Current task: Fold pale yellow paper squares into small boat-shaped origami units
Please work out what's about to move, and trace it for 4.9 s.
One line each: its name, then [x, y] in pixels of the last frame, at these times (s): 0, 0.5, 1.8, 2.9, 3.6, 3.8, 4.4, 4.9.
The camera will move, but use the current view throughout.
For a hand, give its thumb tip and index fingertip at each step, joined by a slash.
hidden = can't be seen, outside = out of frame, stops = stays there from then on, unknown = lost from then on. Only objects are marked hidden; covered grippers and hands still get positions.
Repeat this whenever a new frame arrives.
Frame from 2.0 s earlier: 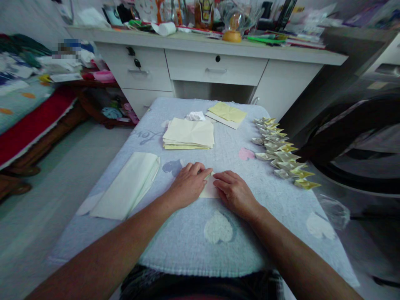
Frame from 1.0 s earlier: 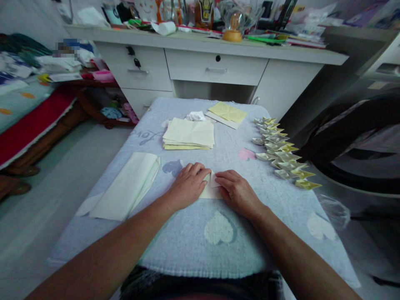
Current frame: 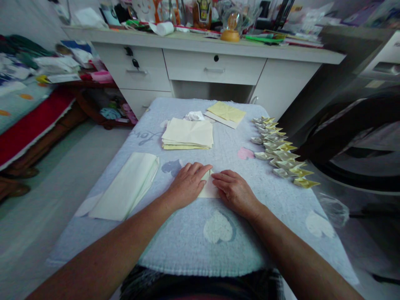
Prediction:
right hand: [220, 188]/[212, 188] [219, 188]/[212, 189] [221, 189]/[212, 188] [221, 190]/[210, 187] [235, 196]/[217, 186] [240, 199]/[221, 190] [244, 203]/[233, 201] [217, 183]/[210, 183]

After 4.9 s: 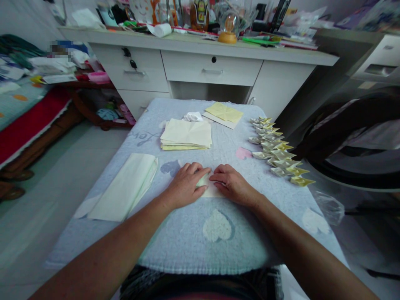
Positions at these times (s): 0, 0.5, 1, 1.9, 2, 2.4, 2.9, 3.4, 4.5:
left hand: [205, 186]/[211, 171] [201, 186]/[201, 179] [196, 181]/[199, 184] [198, 183]/[201, 186] stops
right hand: [215, 183]/[209, 183] [216, 184]/[208, 183] [215, 185]/[206, 179] [215, 184]/[207, 173] stops

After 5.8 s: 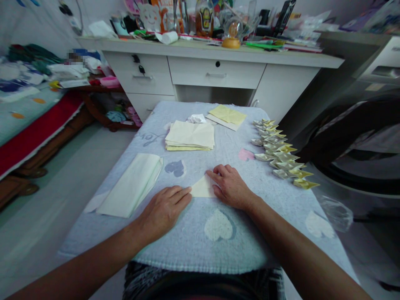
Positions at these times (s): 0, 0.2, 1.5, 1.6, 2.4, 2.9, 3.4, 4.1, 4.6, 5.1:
left hand: [182, 202]/[191, 199] [181, 197]/[189, 196] [191, 198]/[195, 194] [198, 197]/[204, 187] [208, 198]/[212, 187] [209, 191]/[210, 188] [209, 195]/[210, 193] [208, 189]/[210, 192] [206, 185]/[202, 187] [203, 184]/[198, 186]
right hand: [215, 188]/[207, 173] [215, 188]/[206, 174] [215, 187]/[208, 170] [216, 187]/[209, 170] [216, 203]/[215, 185] [221, 196]/[218, 188] [222, 192]/[221, 193] [217, 189]/[216, 193] [218, 186]/[219, 188] [222, 185]/[225, 187]

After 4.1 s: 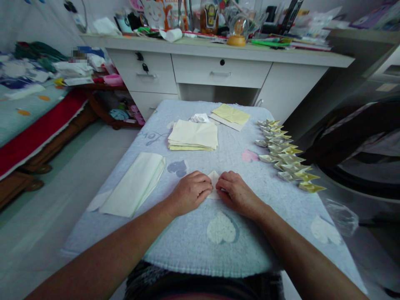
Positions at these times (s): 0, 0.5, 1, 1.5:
left hand: [211, 190]/[213, 193] [209, 185]/[205, 188] [206, 184]/[200, 186] [204, 184]/[198, 184]
right hand: [220, 191]/[218, 194] [221, 187]/[222, 189] [225, 186]/[228, 188] [226, 186]/[231, 188]

